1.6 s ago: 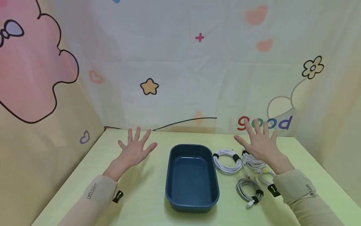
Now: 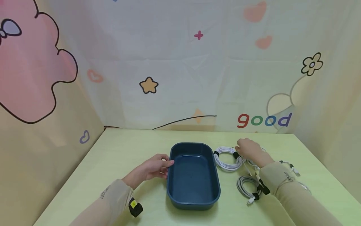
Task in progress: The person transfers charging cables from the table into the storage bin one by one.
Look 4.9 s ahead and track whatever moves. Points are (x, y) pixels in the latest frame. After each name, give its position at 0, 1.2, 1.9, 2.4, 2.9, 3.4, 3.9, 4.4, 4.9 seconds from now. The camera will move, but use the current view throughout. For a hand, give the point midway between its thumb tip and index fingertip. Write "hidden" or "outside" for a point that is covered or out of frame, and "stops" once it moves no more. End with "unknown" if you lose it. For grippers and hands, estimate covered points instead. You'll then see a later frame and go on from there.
white coiled cable with two black ties: (228, 159) (228, 158) (229, 155) (230, 147) (221, 147) (210, 148) (202, 151) (193, 155) (191, 157)
right hand: (236, 147) (233, 150) (235, 148) (236, 141) (228, 140) (218, 141) (210, 143) (202, 146) (200, 148)

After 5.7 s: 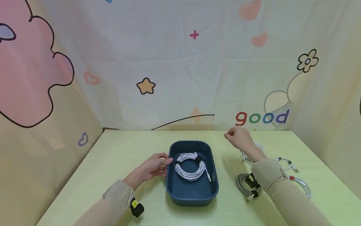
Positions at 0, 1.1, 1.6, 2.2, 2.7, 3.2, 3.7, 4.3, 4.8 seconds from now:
thick white coiled cable with one black tie: (253, 153) (253, 153) (251, 153) (250, 151) (246, 148) (242, 146) (237, 144) (229, 143) (222, 145)
right hand: (225, 135) (255, 149) (258, 150) (256, 145) (252, 141) (248, 138) (242, 136) (234, 136) (227, 137)

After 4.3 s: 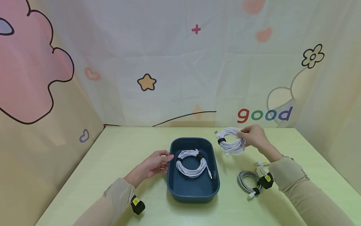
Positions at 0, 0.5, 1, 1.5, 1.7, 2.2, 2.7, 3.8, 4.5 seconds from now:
thick white coiled cable with one black tie: (231, 141) (224, 143) (217, 146) (210, 153) (207, 155) (202, 163) (200, 170) (192, 178) (192, 178)
right hand: (236, 133) (229, 134) (222, 136) (214, 141) (211, 143) (204, 150) (201, 155) (240, 145) unknown

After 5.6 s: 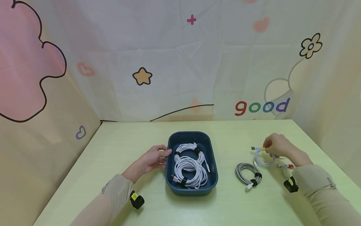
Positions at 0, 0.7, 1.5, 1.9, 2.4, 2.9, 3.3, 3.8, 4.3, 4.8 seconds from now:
small white cable with yellow tie: (265, 157) (254, 150) (238, 144) (231, 142) (222, 141) (210, 140) (202, 142) (195, 145) (195, 152) (195, 152)
right hand: (261, 148) (252, 143) (237, 138) (230, 136) (222, 134) (212, 134) (204, 135) (198, 138) (206, 133) (228, 139)

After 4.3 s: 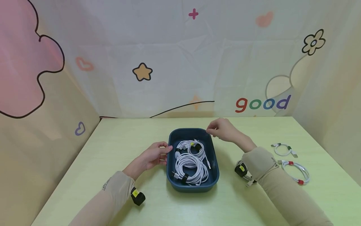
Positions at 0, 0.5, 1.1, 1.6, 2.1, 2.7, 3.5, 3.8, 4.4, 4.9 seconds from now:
gray coiled cable with black ties: (245, 172) (245, 172) (245, 172) (248, 171) (249, 168) (243, 163) (237, 149) (233, 144) (220, 140) (210, 138)
right hand: (207, 131) (229, 137) (238, 153) (239, 159) (243, 155) (242, 152) (239, 142) (236, 138) (224, 134) (215, 132)

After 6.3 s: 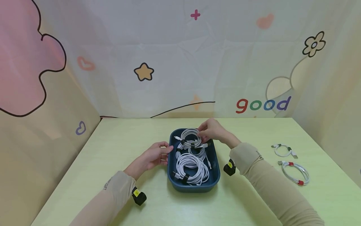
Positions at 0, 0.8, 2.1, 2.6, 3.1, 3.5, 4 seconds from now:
thin white cable with dark green tie: (283, 151) (283, 151) (283, 151) (280, 150) (278, 150) (270, 147) (260, 144)
right hand: (198, 133) (224, 123) unknown

